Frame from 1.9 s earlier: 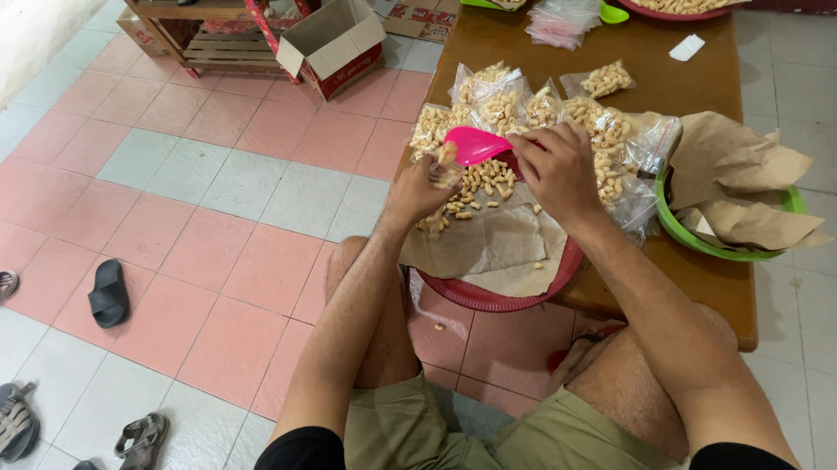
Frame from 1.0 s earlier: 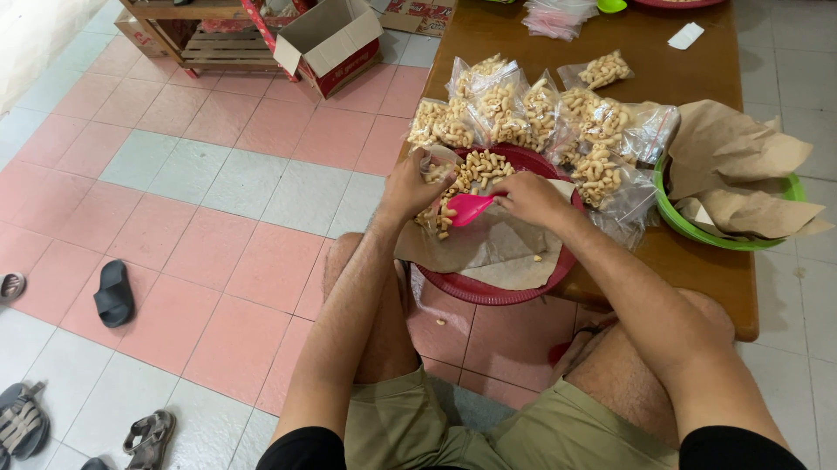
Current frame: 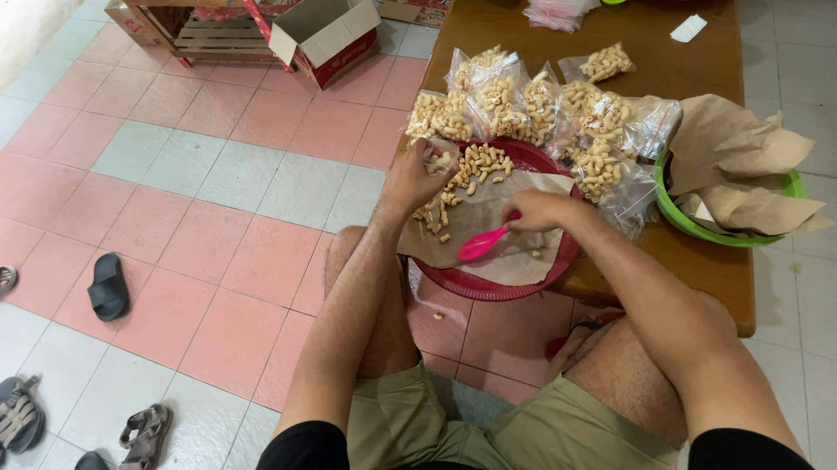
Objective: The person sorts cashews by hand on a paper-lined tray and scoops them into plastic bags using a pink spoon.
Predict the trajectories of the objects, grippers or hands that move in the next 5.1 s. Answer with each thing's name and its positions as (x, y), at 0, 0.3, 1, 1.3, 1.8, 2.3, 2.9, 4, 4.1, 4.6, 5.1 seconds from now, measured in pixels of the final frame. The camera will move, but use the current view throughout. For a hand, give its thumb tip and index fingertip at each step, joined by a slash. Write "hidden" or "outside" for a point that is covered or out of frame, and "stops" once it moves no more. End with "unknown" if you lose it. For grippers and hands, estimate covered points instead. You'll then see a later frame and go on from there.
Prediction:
pink plastic spoon: (484, 243) (464, 204) (482, 132) (502, 210) (478, 188) (489, 130) (527, 165) (538, 123) (544, 143) (507, 216) (513, 191)
clear plastic zip bag: (441, 161) (440, 163) (448, 166) (450, 141) (445, 148) (447, 158) (448, 154) (466, 155) (469, 152) (463, 147) (454, 143)
left hand: (457, 173)/(438, 156) (454, 175)/(435, 157) (463, 181)/(441, 162) (471, 164)/(451, 142) (474, 151)/(449, 128) (471, 175)/(446, 151) (470, 160)/(446, 136) (486, 167)/(466, 130) (487, 167)/(469, 122) (478, 154)/(474, 136) (474, 150)/(451, 127)
right hand: (510, 232)/(506, 234) (483, 205)/(479, 203) (516, 140)/(511, 127) (530, 205)/(525, 206) (498, 195)/(495, 191) (523, 138)/(518, 130) (551, 175)/(550, 178) (573, 137)/(569, 124) (580, 154)/(577, 148) (531, 225)/(527, 224) (536, 202)/(537, 205)

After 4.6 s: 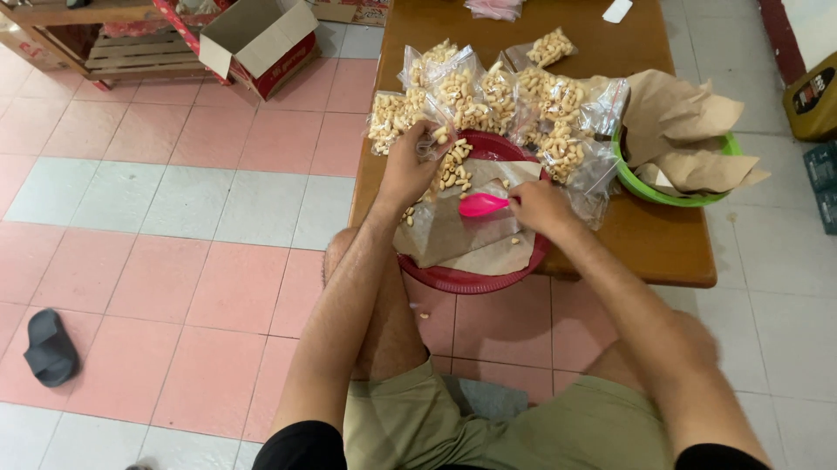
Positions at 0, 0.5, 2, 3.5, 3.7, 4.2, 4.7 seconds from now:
pink plastic spoon: (484, 205) (484, 179) (475, 124) (485, 155) (481, 132) (475, 128) (515, 214)
clear plastic zip bag: (435, 142) (425, 139) (450, 151) (417, 136) (433, 146) (446, 151) (452, 175)
left hand: (452, 147)/(445, 130) (446, 143)/(420, 123) (468, 160)/(442, 128) (436, 143)/(412, 119) (449, 157)/(428, 124) (454, 158)/(435, 124) (463, 152)/(462, 115)
right hand: (508, 209)/(504, 210) (508, 187)/(510, 190) (510, 141)/(504, 124) (514, 176)/(510, 168) (518, 155)/(514, 142) (515, 151)/(510, 135) (538, 227)/(540, 213)

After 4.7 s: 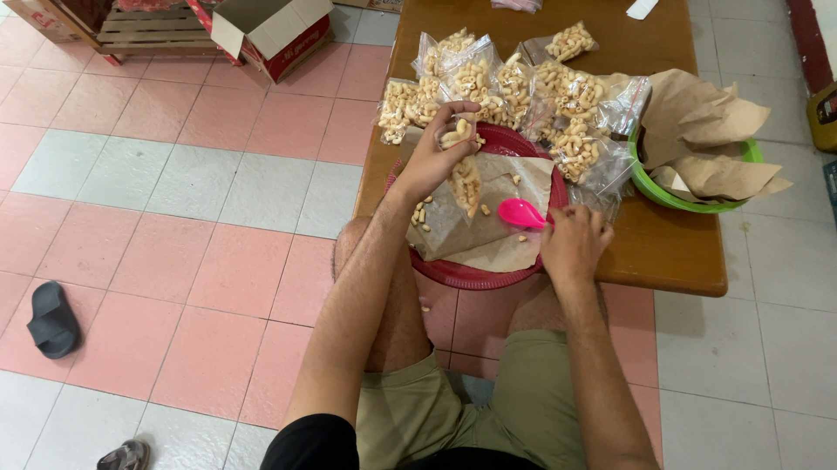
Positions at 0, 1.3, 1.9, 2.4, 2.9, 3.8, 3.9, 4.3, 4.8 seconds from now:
clear plastic zip bag: (463, 170) (487, 162) (493, 164) (481, 175) (483, 185) (491, 180) (497, 178) (490, 188) (482, 194)
left hand: (476, 147)/(478, 109) (488, 164)/(485, 142) (484, 160)/(485, 159) (474, 142)/(466, 168) (472, 143)/(473, 147) (482, 146)/(484, 145) (486, 147)/(487, 146) (492, 157)/(492, 153) (482, 160)/(482, 157)
right hand: (546, 228)/(549, 214) (482, 172)/(483, 167) (496, 158)/(500, 150) (506, 149)/(491, 165) (511, 151)/(507, 160) (515, 164)/(517, 166) (519, 168)/(522, 169) (499, 161)/(502, 159) (510, 171)/(513, 172)

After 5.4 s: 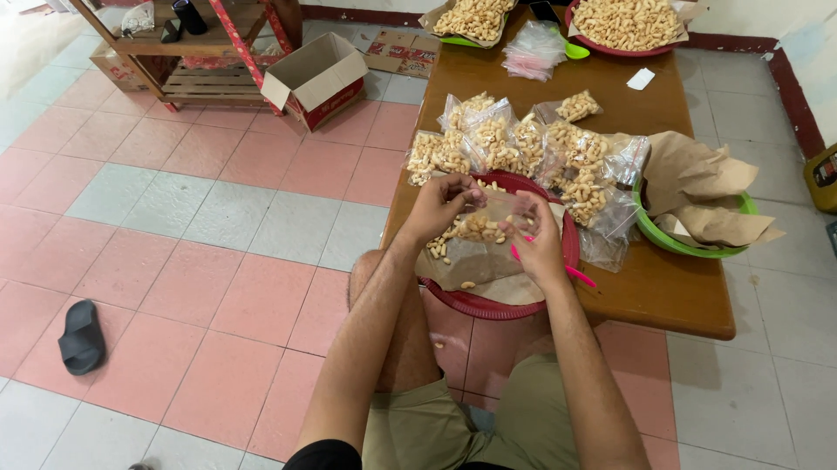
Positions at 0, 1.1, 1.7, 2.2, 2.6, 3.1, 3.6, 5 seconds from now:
clear plastic zip bag: (487, 219) (679, 273) stops
clear plastic zip bag: hidden (606, 235) (622, 217) (627, 235) (604, 258) (608, 254) (614, 254) (532, 213)
left hand: (481, 191)/(482, 190) (485, 201)/(477, 201) (481, 205)/(475, 202) (486, 208)/(478, 205) (486, 213)/(476, 210) (489, 220)/(478, 216) (491, 220)/(481, 216) (522, 258)/(523, 236)
right hand: (498, 224)/(520, 193) (597, 267)/(601, 259) (644, 234)/(644, 236) (651, 235)/(659, 234) (601, 281)/(605, 282) (612, 271)/(603, 265) (614, 274)/(642, 261) (526, 236)/(526, 230)

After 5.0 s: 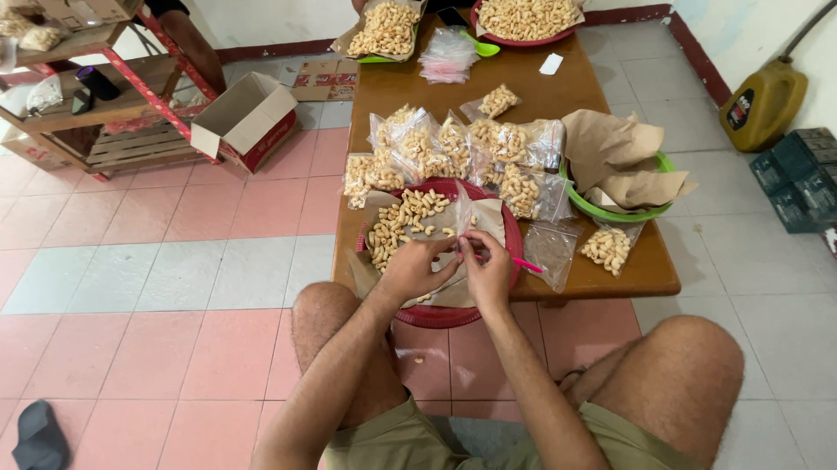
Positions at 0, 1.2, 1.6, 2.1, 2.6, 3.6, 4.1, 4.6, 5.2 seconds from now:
pink plastic spoon: (518, 261) (518, 261) (518, 261) (518, 261) (518, 261) (466, 242) (474, 248) (468, 226) (402, 237)
clear plastic zip bag: (463, 215) (439, 246) (442, 249) (445, 236) (448, 241) (424, 236) (412, 242) (392, 232) (381, 230)
left hand: (462, 262)/(460, 239) (450, 275)/(448, 223) (456, 273)/(460, 229) (454, 262)/(448, 212) (454, 260)/(453, 218) (435, 256)/(421, 215) (422, 258)/(409, 220) (405, 249)/(387, 212) (394, 243)/(369, 219)
right hand: (463, 239)/(462, 234) (443, 241)/(443, 260) (449, 251)/(449, 261) (458, 228)/(454, 219) (451, 233)/(448, 230) (475, 274)/(471, 252) (507, 266)/(508, 259) (503, 243)/(501, 241) (438, 254)/(433, 252)

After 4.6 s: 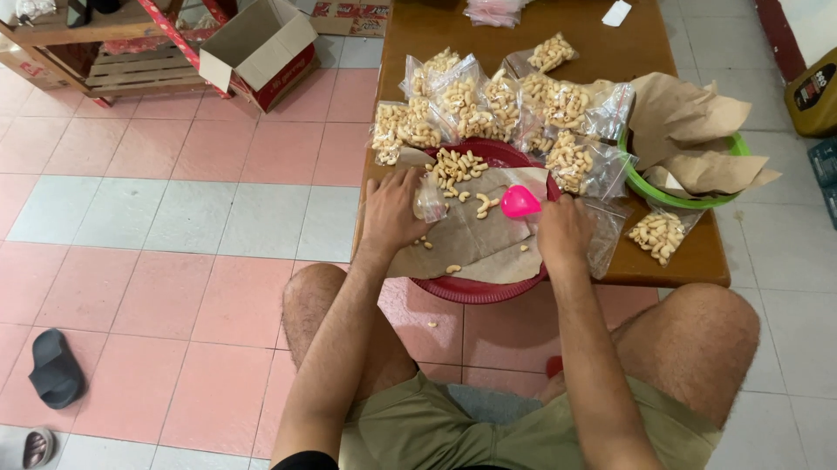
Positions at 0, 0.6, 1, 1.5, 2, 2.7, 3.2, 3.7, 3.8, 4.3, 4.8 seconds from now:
pink plastic spoon: (521, 202) (451, 210) (473, 165) (489, 151) (497, 145) (503, 229) (440, 236) (490, 165) (486, 161) (477, 167) (486, 163)
clear plastic zip bag: (429, 198) (415, 195) (426, 192) (454, 173) (463, 175) (431, 173) (413, 179) (426, 186) (433, 187) (441, 184) (441, 186)
left hand: (441, 218)/(424, 176) (429, 211)/(402, 181) (440, 212)/(413, 180) (477, 185)/(445, 154) (491, 184)/(461, 150) (460, 174)/(431, 153) (439, 185)/(411, 165) (451, 198)/(421, 170) (455, 200)/(428, 170) (479, 194)/(444, 167) (470, 193)/(448, 162)
right hand: (544, 219)/(541, 217) (473, 225)/(466, 222) (508, 185)/(503, 171) (522, 174)/(514, 152) (528, 172)/(516, 150) (523, 234)/(524, 233) (460, 233)/(459, 236) (520, 186)/(510, 168) (518, 186)/(507, 166) (504, 196)/(490, 166) (514, 189)/(500, 160)

